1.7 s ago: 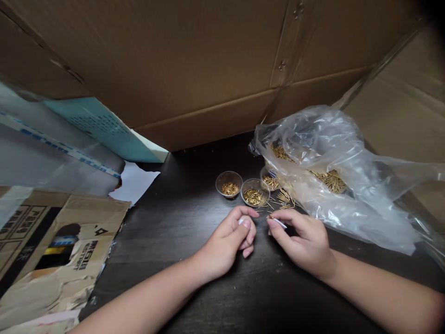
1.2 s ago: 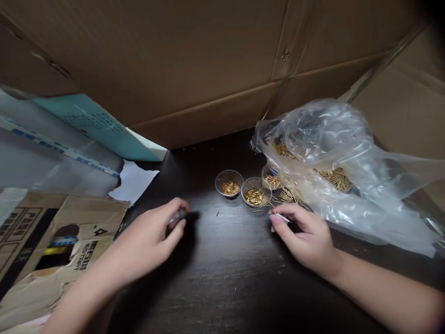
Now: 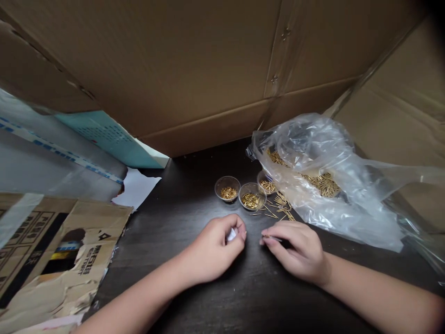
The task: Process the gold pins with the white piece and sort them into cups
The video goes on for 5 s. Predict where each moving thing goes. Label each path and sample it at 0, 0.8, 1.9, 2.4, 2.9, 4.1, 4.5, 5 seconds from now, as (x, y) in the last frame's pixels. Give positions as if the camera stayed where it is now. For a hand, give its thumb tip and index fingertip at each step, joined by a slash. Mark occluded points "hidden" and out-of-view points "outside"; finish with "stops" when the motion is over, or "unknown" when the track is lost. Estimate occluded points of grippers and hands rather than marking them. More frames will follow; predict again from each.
small white paper piece: (232, 235) hidden (255, 238) (257, 241) (251, 234) (245, 230) stops
small white paper piece: (263, 240) hidden (275, 240) (277, 241) hidden (270, 227) (269, 228) (270, 231)
left hand: (248, 232)/(242, 240) (256, 229)/(257, 234) (262, 238)/(257, 240) (262, 241)/(261, 241) (257, 234)/(257, 236) (250, 230)/(253, 230) stops
right hand: (268, 238)/(262, 236) (266, 236)/(258, 234) (264, 239)/(261, 239) (265, 240)/(262, 241) (261, 236)/(256, 237) (263, 228)/(260, 230) (261, 230)/(259, 232) (262, 231)/(260, 235)

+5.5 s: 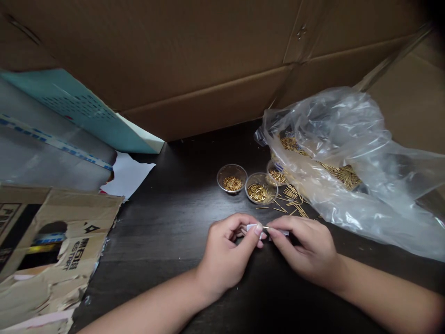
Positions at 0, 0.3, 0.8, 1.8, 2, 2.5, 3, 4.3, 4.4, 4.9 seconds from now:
small white paper piece: (254, 230) (253, 226) (243, 220) (238, 230) (238, 230) (236, 231) (240, 240) stops
left hand: (263, 227)/(264, 230) (256, 224)/(260, 217) (249, 219)/(256, 224) (257, 228)/(256, 231) (256, 229)/(257, 232) (257, 227)/(256, 231) (258, 236)/(259, 236) (259, 239)/(261, 232) (262, 241)/(261, 226) (258, 233)/(259, 242)
right hand: (270, 230)/(269, 235) (273, 228)/(271, 229) (270, 226)/(265, 226) (270, 227)/(268, 229) (271, 227)/(270, 230) (272, 226)/(270, 231) (271, 230)/(270, 236) (272, 231)/(271, 238) (273, 230)/(271, 235) (271, 230)/(270, 232)

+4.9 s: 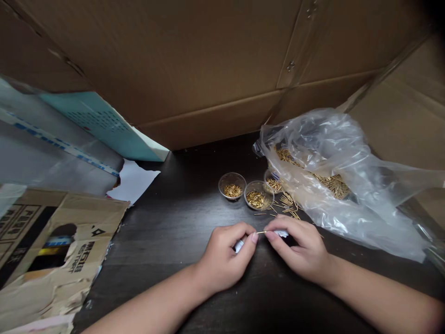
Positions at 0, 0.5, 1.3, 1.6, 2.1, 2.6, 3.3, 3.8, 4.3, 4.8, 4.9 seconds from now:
small white paper piece: (239, 245) (240, 248) (239, 245) (237, 242) (236, 237) (237, 239) (238, 241) (236, 241) (236, 253) (238, 250) (239, 249)
small white paper piece: (281, 234) (282, 234) (282, 233) (289, 238) hidden hidden hidden hidden hidden hidden hidden
gold pin: hidden hidden hidden hidden hidden hidden hidden hidden (257, 247) (261, 241) (261, 239)
left hand: (257, 237)/(258, 246) (259, 239)/(263, 244) (258, 238)/(259, 241) (254, 234)/(255, 237) (252, 231)/(252, 234) (254, 234)/(254, 238) (254, 234)/(255, 239) (253, 234)/(254, 238) (255, 249)/(258, 253) (257, 241)/(257, 247) (257, 241)/(258, 246)
right hand: (269, 234)/(267, 235) (269, 233)/(268, 239) (269, 231)/(268, 237) (274, 238)/(273, 246) (356, 178)/(356, 182) (317, 182)/(298, 185) (277, 185)/(275, 187) (277, 178)/(278, 183) (266, 253)/(257, 245) (282, 238)/(272, 223) (280, 240)/(273, 221)

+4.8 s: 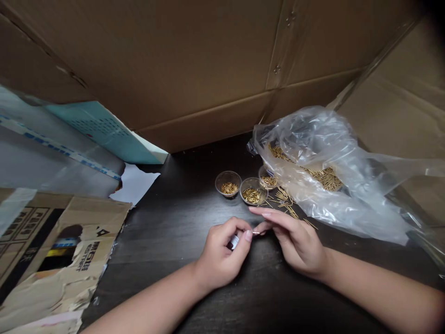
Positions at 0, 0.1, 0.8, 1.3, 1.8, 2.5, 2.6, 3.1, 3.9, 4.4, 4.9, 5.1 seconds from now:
small white paper piece: hidden hidden hidden hidden (263, 229) (267, 234) (264, 233) (262, 236) (263, 232) (263, 234) (264, 238) (260, 237)
left hand: (251, 234)/(252, 239) (252, 234)/(253, 238) (251, 230)/(250, 233) (251, 230)/(251, 234) (253, 231)/(253, 235) (250, 227)/(250, 231) (251, 228)/(251, 231) (255, 233)/(257, 234) (252, 232)/(254, 229) (255, 233)/(256, 233) stops
right hand: (275, 230)/(264, 215) (274, 231)/(265, 213) (274, 229)/(266, 223) (269, 230)/(258, 228) (265, 231)/(258, 228) (263, 236)/(263, 237) (262, 235)/(260, 236) (261, 238)/(257, 238) (263, 233)/(256, 235) (263, 236)/(257, 238) (263, 240)/(257, 242) (262, 239)/(255, 241)

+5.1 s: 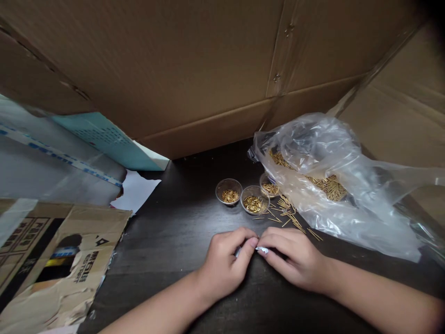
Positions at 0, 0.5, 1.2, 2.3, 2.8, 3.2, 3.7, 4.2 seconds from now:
small white paper piece: (262, 250) (264, 242) (268, 241) (267, 241) (261, 243) (266, 240) (264, 243) (263, 244)
left hand: (256, 242)/(260, 247) (258, 246)/(257, 248) (258, 251)/(260, 250) (253, 248)/(255, 254) (254, 247)/(256, 254) (251, 245)/(253, 253) (253, 246)/(257, 249) (255, 250)/(259, 254)
right hand: (264, 252)/(257, 253) (268, 244)/(259, 243) (267, 244)/(262, 246) (267, 243)/(260, 243) (267, 244)/(256, 241) (269, 242)/(260, 239) (266, 244)/(259, 244) (265, 246)/(258, 248)

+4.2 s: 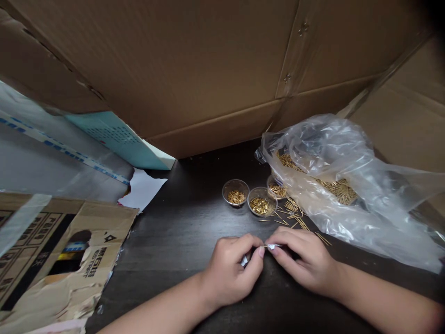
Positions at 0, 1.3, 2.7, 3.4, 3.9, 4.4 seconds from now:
small white paper piece: (244, 261) (245, 261) (244, 260) hidden hidden (246, 246)
small white paper piece: (271, 247) (275, 250) (270, 250) (282, 243) (286, 241) (288, 247)
left hand: (262, 252)/(266, 256) (263, 252)/(264, 259) (262, 252)/(264, 259) (262, 207)/(258, 213) (261, 199)/(262, 206) (275, 242)/(270, 249)
right hand: (273, 249)/(266, 250) (273, 252)/(274, 262) (274, 250)/(266, 253) (282, 244)/(276, 249) (287, 242)/(280, 244) (285, 246)/(278, 244)

